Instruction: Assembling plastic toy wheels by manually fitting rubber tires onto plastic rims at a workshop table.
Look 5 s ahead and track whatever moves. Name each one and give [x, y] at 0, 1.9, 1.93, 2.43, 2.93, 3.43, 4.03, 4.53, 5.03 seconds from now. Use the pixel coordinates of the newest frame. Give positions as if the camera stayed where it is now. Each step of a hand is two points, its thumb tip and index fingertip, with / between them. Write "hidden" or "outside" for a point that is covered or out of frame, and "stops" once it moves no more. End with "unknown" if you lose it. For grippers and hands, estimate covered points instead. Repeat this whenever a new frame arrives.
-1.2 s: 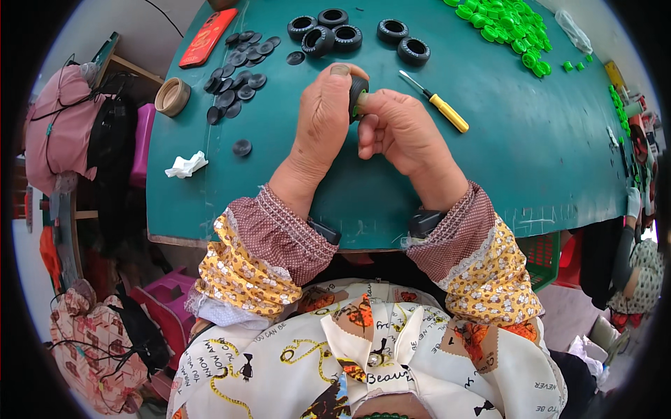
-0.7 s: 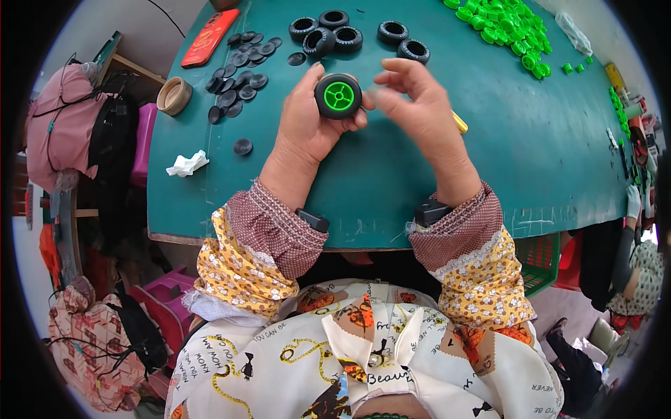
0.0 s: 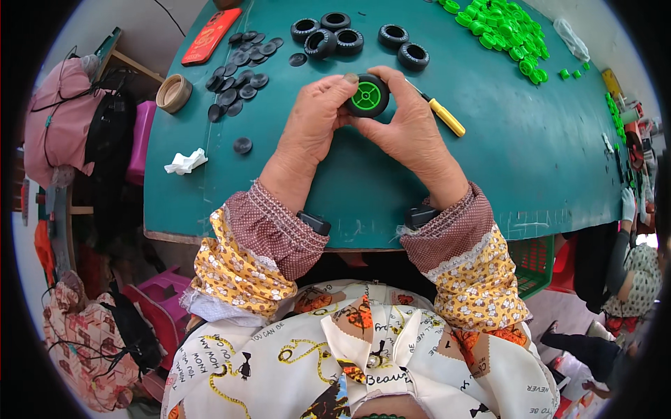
black rubber tire: [413, 57] [413, 57] [413, 57] [400, 64] [379, 99] [379, 98] [354, 75] [359, 78] [364, 76]
green plastic rim: hidden hidden hidden hidden [489, 43] [487, 49] [387, 77] [372, 84] [376, 83]
left hand: [351, 74]/[364, 80] [372, 98]/[375, 113] [375, 97]/[378, 111] [373, 83]/[369, 79] [371, 113]/[369, 92] [377, 129]/[373, 89] [335, 67]/[361, 69] [342, 67]/[368, 67] [383, 82]/[375, 61]
right hand: [359, 117]/[374, 75] [459, 137]/[466, 113] [451, 120]/[460, 97] [400, 86]/[417, 63] [481, 64]/[489, 53] [478, 50]/[492, 45] [387, 73]/[390, 68] [383, 75]/[383, 73] [396, 73]/[383, 67]

